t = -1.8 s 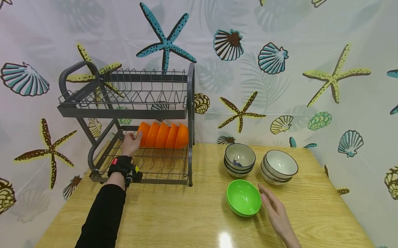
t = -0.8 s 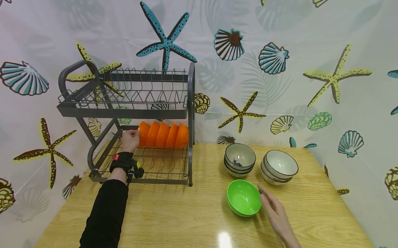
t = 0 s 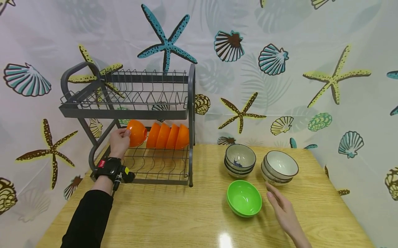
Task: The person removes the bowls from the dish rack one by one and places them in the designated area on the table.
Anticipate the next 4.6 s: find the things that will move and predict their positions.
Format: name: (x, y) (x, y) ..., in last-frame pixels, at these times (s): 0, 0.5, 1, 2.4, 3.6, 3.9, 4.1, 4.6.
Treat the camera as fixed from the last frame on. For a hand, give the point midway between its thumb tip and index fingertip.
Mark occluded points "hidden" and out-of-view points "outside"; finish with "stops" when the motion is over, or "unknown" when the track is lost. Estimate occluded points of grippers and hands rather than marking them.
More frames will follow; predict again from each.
orange plastic bowl: (137, 133) (137, 134) (151, 139) (212, 178) (244, 179) (256, 183) (263, 184) (281, 192)
left hand: (133, 130) (134, 133) (148, 142) (208, 191) (199, 186) (194, 186) (191, 185) (178, 177)
right hand: (264, 183) (266, 176) (260, 167) (221, 188) (249, 195) (259, 198) (266, 200) (283, 209)

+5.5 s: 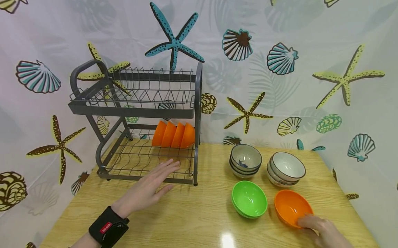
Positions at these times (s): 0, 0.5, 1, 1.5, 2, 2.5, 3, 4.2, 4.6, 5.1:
left hand: (179, 174) (177, 172) (172, 162) (163, 153) (159, 145) (158, 138) (158, 136) (159, 137) (156, 137) (153, 137)
right hand: (295, 223) (286, 213) (283, 204) (280, 200) (278, 198) (275, 198) stops

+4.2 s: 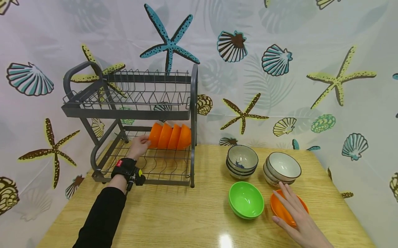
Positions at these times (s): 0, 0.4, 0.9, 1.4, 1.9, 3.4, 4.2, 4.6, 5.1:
orange plastic bowl: (155, 136) (154, 135) (151, 137) (144, 137) (144, 140) (181, 164) (210, 179) (212, 178) (224, 178)
left hand: (155, 139) (153, 139) (149, 139) (142, 141) (142, 145) (174, 175) (204, 189) (207, 190) (209, 193)
right hand: (270, 199) (270, 200) (271, 200) (272, 197) (264, 189) (240, 174) (216, 185) (218, 190) (231, 192)

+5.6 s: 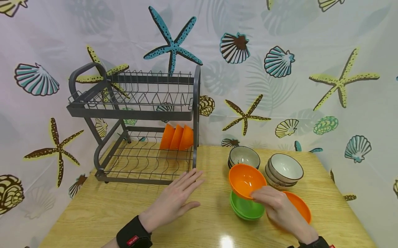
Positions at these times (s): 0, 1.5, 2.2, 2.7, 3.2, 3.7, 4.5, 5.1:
orange plastic bowl: (248, 182) (291, 205) (294, 209) stops
right hand: (252, 195) (286, 218) (284, 218) (274, 209) (265, 206) (258, 207) (256, 208) (254, 208)

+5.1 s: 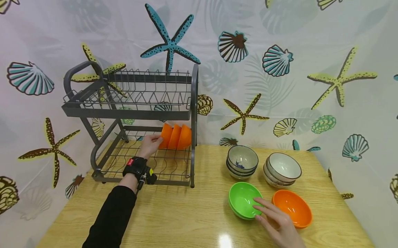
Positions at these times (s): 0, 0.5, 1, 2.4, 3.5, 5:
orange plastic bowl: (165, 136) (164, 136) (158, 137) (172, 158) (203, 188) (241, 192)
left hand: (165, 136) (163, 136) (155, 137) (167, 166) (199, 200) (204, 201)
right hand: (252, 208) (252, 208) (253, 209) (250, 196) (225, 195) (246, 206)

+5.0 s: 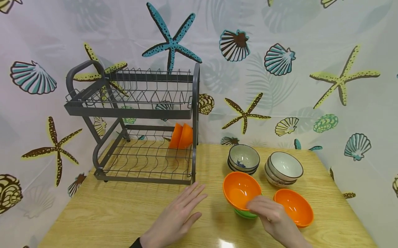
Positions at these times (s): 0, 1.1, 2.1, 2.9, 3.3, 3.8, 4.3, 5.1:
orange plastic bowl: (242, 191) (289, 193) (297, 206) stops
left hand: (206, 200) (200, 202) (198, 202) (187, 185) (180, 177) (176, 164) (174, 152) (174, 139)
right hand: (248, 205) (288, 211) (291, 220) (278, 209) (273, 209) (266, 208) (260, 209) (255, 210)

